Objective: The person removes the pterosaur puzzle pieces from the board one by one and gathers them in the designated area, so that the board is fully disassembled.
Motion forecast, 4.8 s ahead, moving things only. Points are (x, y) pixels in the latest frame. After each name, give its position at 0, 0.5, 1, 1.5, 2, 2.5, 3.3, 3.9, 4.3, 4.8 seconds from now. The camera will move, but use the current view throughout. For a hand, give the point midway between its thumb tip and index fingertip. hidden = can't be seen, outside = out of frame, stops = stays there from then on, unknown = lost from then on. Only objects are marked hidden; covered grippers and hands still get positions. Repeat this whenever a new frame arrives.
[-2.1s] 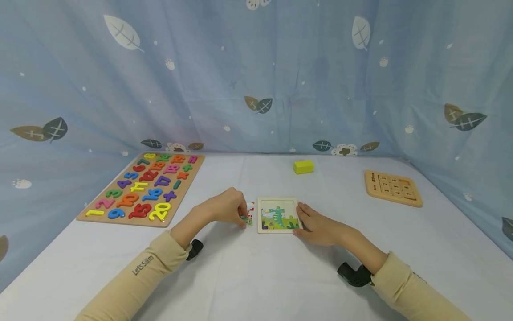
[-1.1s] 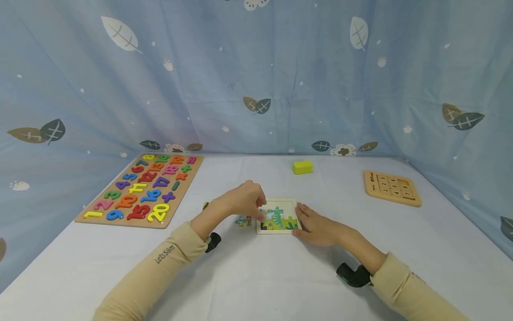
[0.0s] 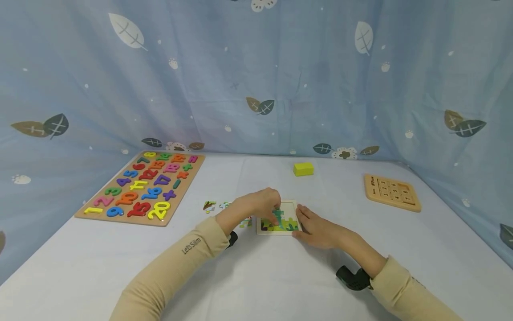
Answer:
teal pterosaur body puzzle piece: (278, 216) (278, 216) (278, 215) (274, 213) (264, 212) (251, 213) (231, 216) (227, 219) stops
left hand: (276, 220) (278, 218) (277, 218) (272, 216) (261, 215) (249, 216) (229, 220) (225, 223) stops

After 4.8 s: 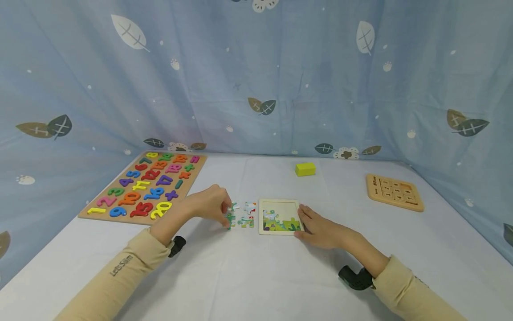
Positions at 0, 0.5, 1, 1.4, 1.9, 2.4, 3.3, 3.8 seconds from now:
left hand: (228, 223) (243, 219) (261, 218) (266, 217) (268, 222) stops

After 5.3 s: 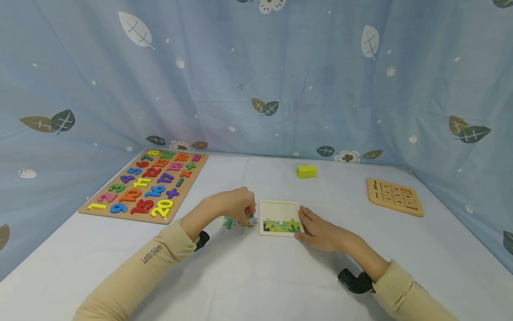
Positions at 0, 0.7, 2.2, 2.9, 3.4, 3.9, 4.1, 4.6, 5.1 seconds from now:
pale blue and green puzzle piece: (252, 219) (235, 220) (213, 222) stops
left hand: (245, 225) (228, 226) (208, 227) (228, 223) (251, 223) (280, 228) (285, 233) stops

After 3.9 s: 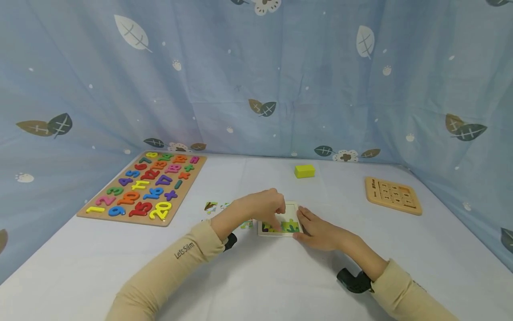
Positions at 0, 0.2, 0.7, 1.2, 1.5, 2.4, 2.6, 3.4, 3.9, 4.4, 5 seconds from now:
green corner puzzle piece with dark leaves: (293, 226) (293, 226) (293, 226) (294, 226) (294, 226) (294, 226) (294, 225) (272, 217) (251, 226) (248, 237) (246, 238)
left hand: (278, 228) (284, 233) (286, 234) (286, 234) (286, 233) (287, 231) (287, 231) (265, 225) (243, 234) (240, 243) (243, 241)

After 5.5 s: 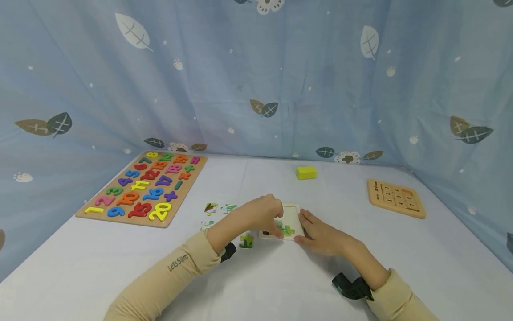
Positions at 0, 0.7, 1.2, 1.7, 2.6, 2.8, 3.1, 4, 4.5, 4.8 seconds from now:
green and teal edge puzzle piece: (285, 230) (287, 231) (288, 233) (289, 232) (285, 228) (274, 228) (267, 229) (229, 239) stops
left hand: (278, 232) (283, 237) (284, 238) (285, 238) (280, 231) (269, 231) (259, 235) (225, 245) stops

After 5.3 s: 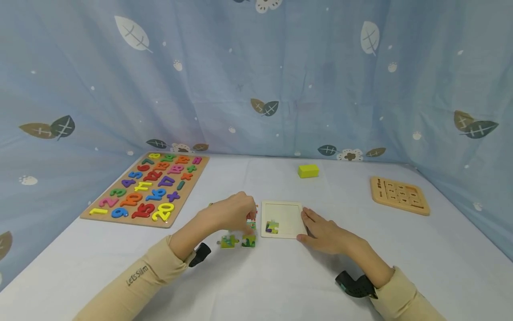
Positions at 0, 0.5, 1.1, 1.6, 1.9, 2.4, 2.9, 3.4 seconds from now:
left hand: (249, 233) (271, 231) stops

